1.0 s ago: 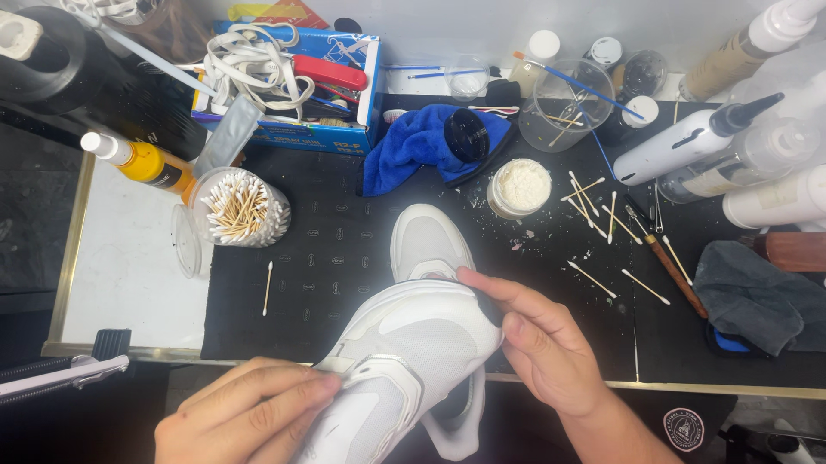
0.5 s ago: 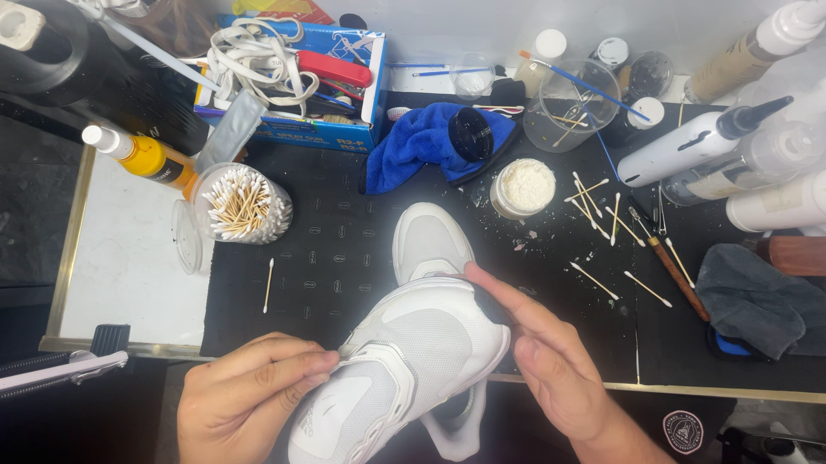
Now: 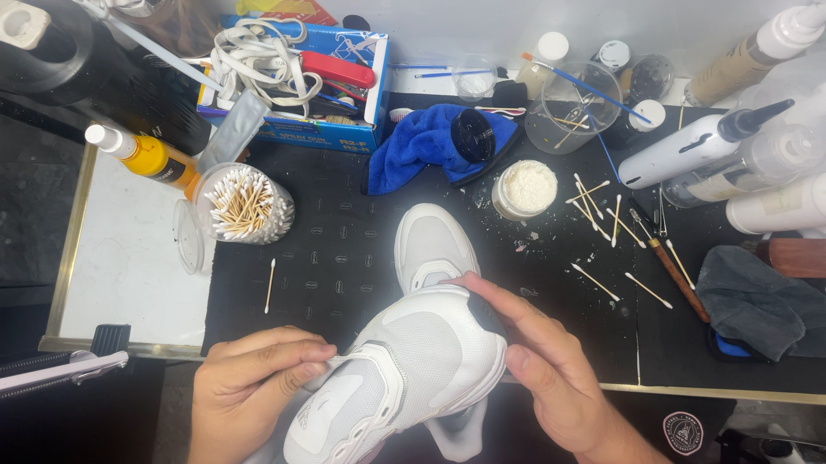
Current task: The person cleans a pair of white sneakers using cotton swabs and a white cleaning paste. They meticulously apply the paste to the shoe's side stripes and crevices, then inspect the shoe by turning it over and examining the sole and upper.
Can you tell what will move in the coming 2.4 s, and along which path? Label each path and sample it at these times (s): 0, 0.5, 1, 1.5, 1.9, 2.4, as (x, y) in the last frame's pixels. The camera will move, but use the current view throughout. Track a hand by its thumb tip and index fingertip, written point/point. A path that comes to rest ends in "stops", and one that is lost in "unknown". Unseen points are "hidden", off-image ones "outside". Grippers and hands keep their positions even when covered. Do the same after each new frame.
white sneaker: (394, 374) (394, 374) (399, 379) (315, 339) (337, 317) (379, 314)
white sneaker: (435, 260) (435, 260) (435, 260) (435, 260) (451, 318) (676, 357)
left hand: (321, 369)/(328, 346) (325, 360)/(336, 341) (327, 358)/(339, 343) (250, 355)/(250, 328) (297, 313)/(293, 291) (360, 285)/(367, 269)
right hand: (512, 348)/(471, 284) (504, 337)/(470, 277) (510, 326)/(466, 278) (476, 375)/(480, 331) (438, 435)/(477, 401) (737, 454)/(771, 428)

